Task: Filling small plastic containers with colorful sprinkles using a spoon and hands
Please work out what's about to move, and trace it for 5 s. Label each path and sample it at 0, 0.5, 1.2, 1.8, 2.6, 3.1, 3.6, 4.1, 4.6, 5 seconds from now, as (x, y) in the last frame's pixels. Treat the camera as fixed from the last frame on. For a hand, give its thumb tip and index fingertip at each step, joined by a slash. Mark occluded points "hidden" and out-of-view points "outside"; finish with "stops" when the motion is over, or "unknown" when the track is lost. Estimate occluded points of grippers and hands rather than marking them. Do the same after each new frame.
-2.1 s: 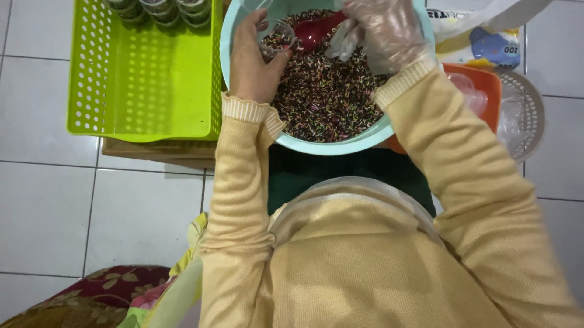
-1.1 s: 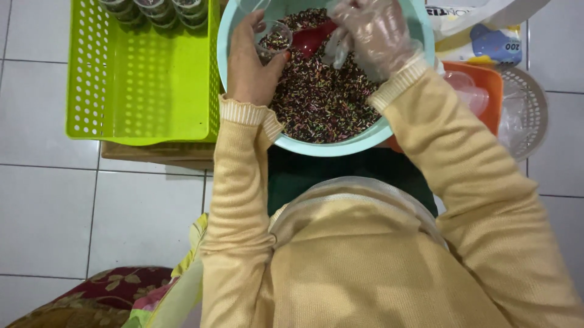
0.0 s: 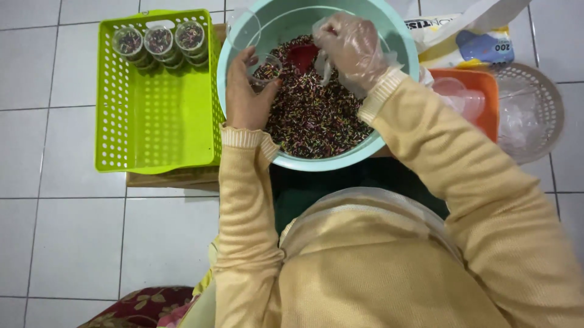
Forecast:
red plastic spoon: (306, 55) (295, 31) (313, 48) (297, 21) (311, 33) (295, 40) (306, 45) (290, 35) (301, 58) (279, 42)
right hand: (315, 32)/(314, 40) (317, 5)/(312, 9) (329, 22)/(324, 29) outside (380, 2)/(343, 18) (311, 19)/(309, 30) (329, 14)/(333, 22) (309, 17)/(311, 25) (337, 28)/(327, 38) (311, 21)/(305, 26)

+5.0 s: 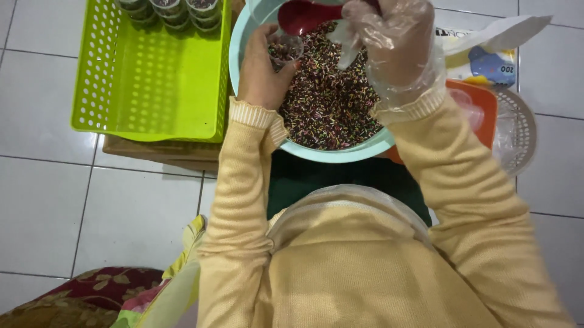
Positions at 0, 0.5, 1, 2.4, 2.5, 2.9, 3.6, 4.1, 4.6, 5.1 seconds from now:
red plastic spoon: (311, 15) (318, 54) (321, 13) (328, 48) (329, 41) (315, 21) (318, 45) (318, 22) (318, 45) (311, 25)
right hand: outside/(343, 2) (334, 28)/(333, 40) (401, 10)/(376, 9) (347, 23)/(346, 29) (352, 14)/(348, 22) (366, 25)/(362, 12) (343, 20)/(340, 30) (356, 14)/(347, 2) (338, 22)/(336, 34) (354, 17)/(350, 11)

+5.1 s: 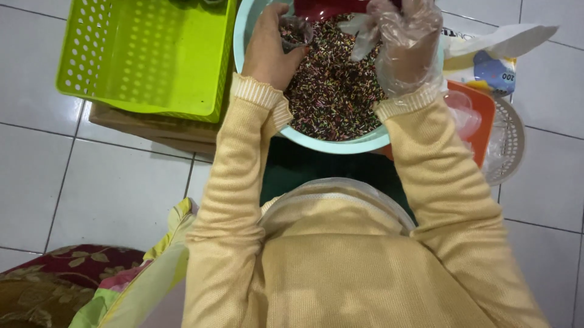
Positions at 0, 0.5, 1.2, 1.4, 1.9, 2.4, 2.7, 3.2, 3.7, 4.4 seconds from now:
red plastic spoon: (328, 6) (328, 36) (334, 4) (333, 29) (334, 26) outside (347, 31) (364, 7) (346, 28) (340, 3)
right hand: (373, 3)/outside (350, 17)/(347, 24) (373, 0)/(369, 3) (358, 12)/(351, 20) (364, 8)/(360, 17) outside (363, 10)/(357, 19) outside/(391, 0) (364, 9)/(361, 23) (402, 8)/outside

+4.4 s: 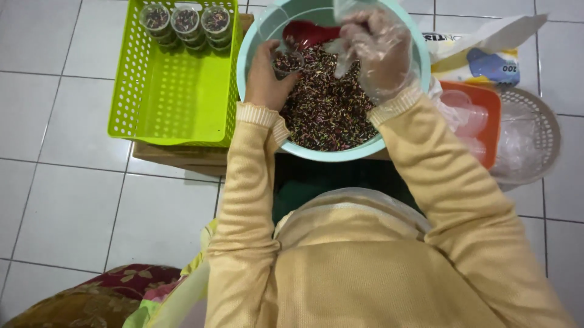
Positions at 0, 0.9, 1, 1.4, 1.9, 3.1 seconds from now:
red plastic spoon: (314, 34) (320, 46) (321, 37) (317, 35) (318, 64) (317, 67)
right hand: (367, 28)/(341, 26) (344, 27)/(342, 36) (350, 23)/(346, 31) (348, 29)/(339, 28) (333, 43)/(331, 52) (331, 49)/(328, 54)

